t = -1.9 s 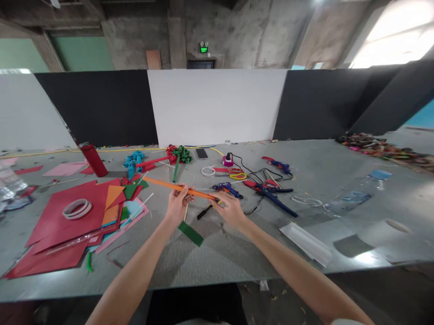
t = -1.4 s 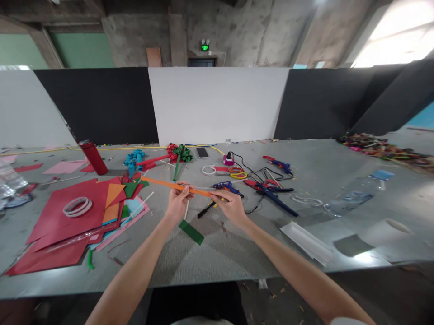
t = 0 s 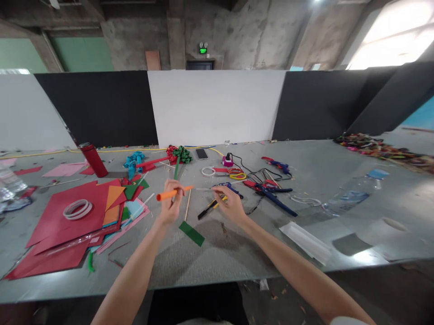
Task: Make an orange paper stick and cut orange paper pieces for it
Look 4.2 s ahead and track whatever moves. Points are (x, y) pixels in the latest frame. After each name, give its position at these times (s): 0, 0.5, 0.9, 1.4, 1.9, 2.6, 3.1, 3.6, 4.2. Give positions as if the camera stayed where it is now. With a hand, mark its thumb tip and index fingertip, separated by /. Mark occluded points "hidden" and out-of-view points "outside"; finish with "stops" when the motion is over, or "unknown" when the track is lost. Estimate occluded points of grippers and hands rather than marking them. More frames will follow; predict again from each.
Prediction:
orange rolled paper stick: (174, 192) (182, 201) (183, 205) (180, 210) (177, 211) (173, 212) (172, 205) (172, 215) (170, 223)
left hand: (181, 190)/(183, 192) (190, 204)/(193, 205) (192, 209)/(193, 211) (200, 208)/(197, 211) (196, 212)/(193, 218) (195, 214)/(192, 220) (194, 210)/(192, 210) (196, 219)/(193, 222) (194, 228)/(189, 232)
right hand: (215, 193)/(211, 190) (220, 217)/(225, 227) (214, 222)/(221, 230) (210, 222)/(220, 232) (212, 222)/(218, 232) (208, 234)/(216, 239) (216, 201)/(216, 217) unknown

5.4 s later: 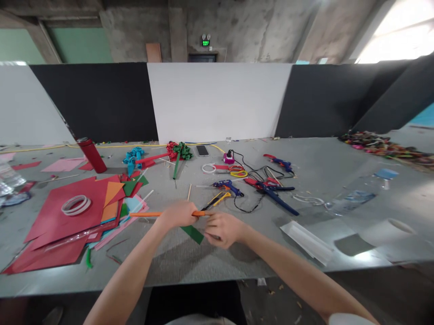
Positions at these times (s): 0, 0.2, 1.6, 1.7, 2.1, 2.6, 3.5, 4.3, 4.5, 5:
orange rolled paper stick: (171, 214) (170, 218) (171, 204) (171, 204) (169, 198) (173, 199) (185, 194) (186, 195) (185, 196) (182, 197)
left hand: (193, 218)/(191, 224) (195, 220)/(191, 226) (200, 209)/(197, 211) (199, 208)/(196, 210) (195, 198)/(193, 202) (169, 188)/(168, 205) (148, 179)/(145, 191) (151, 183)/(146, 193) (147, 183)/(145, 193) (143, 179)/(143, 189)
right hand: (205, 236)/(212, 240) (205, 239)/(212, 239) (204, 223)/(210, 234) (206, 218)/(208, 231) (216, 208)/(212, 219) (215, 203)/(211, 216) (219, 212)/(216, 222) (212, 217)/(216, 226) (211, 215)/(216, 225) (215, 195)/(215, 207)

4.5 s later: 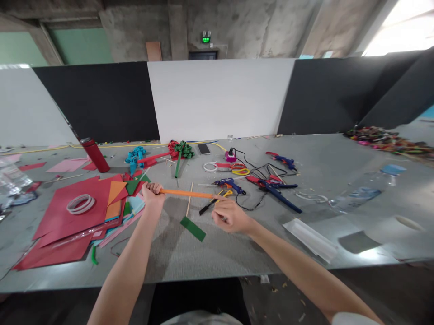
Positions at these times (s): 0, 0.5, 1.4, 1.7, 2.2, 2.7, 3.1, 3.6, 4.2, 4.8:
orange rolled paper stick: (187, 194) (184, 196) (189, 192) (191, 190) (201, 182) (201, 180) (201, 200) (191, 196) (186, 195) (191, 199)
blue hot glue gun: (229, 184) (229, 184) (229, 184) (229, 184) (229, 184) (229, 184) (229, 184) (229, 184) (227, 183) (231, 170)
left hand: (149, 182)/(147, 192) (145, 178)/(145, 189) (151, 176)/(154, 187) (156, 177)/(160, 182) (176, 178)/(172, 179) (175, 179)/(171, 179) (194, 193)/(195, 199) (199, 191)/(199, 189) (194, 187)/(191, 182) (198, 191)/(196, 184)
right hand: (213, 213)/(217, 223) (217, 193)/(217, 205) (208, 200)/(207, 189) (213, 194)/(211, 190) (231, 177)/(229, 182) (232, 176)/(231, 178) (233, 176)/(232, 184) (225, 181)/(228, 175) (227, 185)/(235, 184) (231, 178)/(238, 175)

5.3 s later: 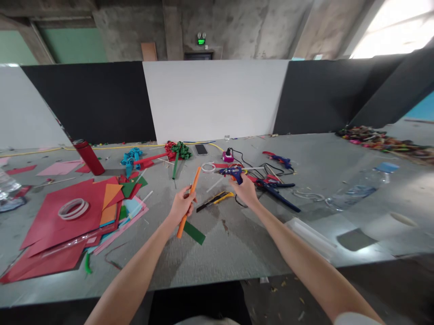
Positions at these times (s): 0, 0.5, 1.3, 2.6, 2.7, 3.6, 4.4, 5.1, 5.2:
right hand: (231, 180)/(234, 181) (224, 180)/(230, 186) (233, 173)/(238, 179) (222, 184)/(229, 185) (222, 184)/(229, 186) (224, 184)/(230, 186) (227, 182)/(231, 185) (230, 180)/(232, 184) (231, 180)/(233, 183)

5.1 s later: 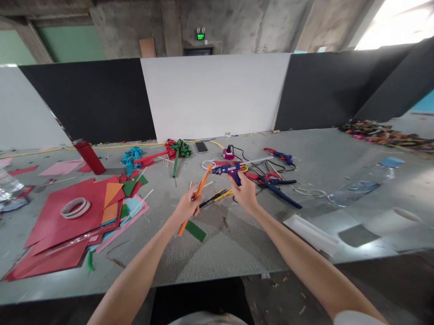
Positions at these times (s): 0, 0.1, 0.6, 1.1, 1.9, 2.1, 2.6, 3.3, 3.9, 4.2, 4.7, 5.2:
orange rolled paper stick: (195, 199) (195, 199) (197, 198) (196, 201) (205, 203) (205, 203) (204, 202) (204, 202) (205, 203) (203, 204) (199, 204) (195, 201)
blue hot glue gun: (228, 170) (229, 169) (235, 166) (234, 169) (233, 175) (233, 174) (230, 175) (229, 176) (244, 170) (256, 168) (244, 170) (241, 172)
left hand: (204, 196)/(202, 183) (204, 196)/(202, 183) (204, 196)/(202, 183) (203, 200)/(204, 185) (207, 208)/(215, 191) (208, 208)/(215, 191) (208, 206)/(214, 191) (207, 207)/(212, 192) (207, 208)/(212, 193) (207, 207)/(213, 192) (205, 203)/(208, 188) (202, 192)/(193, 180)

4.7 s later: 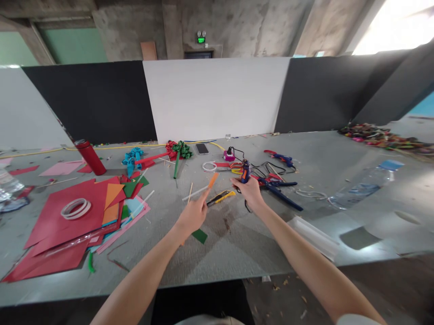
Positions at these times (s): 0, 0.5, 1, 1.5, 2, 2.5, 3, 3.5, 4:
orange rolled paper stick: (200, 206) (196, 203) (193, 200) (192, 198) (185, 199) (184, 199) (184, 196) (173, 187) (161, 190)
blue hot glue gun: (245, 172) (242, 174) (239, 175) (238, 177) (234, 175) (236, 173) (236, 176) stops
left hand: (206, 205)/(209, 189) (204, 194)/(194, 181) (196, 190)/(203, 188) (195, 188)/(199, 186) (186, 189)/(190, 186) (184, 190)/(187, 186) (185, 189)/(187, 186) (179, 182)/(180, 183) (150, 182)/(152, 183)
right hand: (229, 178)/(235, 181) (226, 181)/(236, 182) (224, 184)/(234, 184) (227, 183)/(232, 183) (224, 181)/(230, 187) (230, 180)/(232, 182) (240, 182)/(242, 178) stops

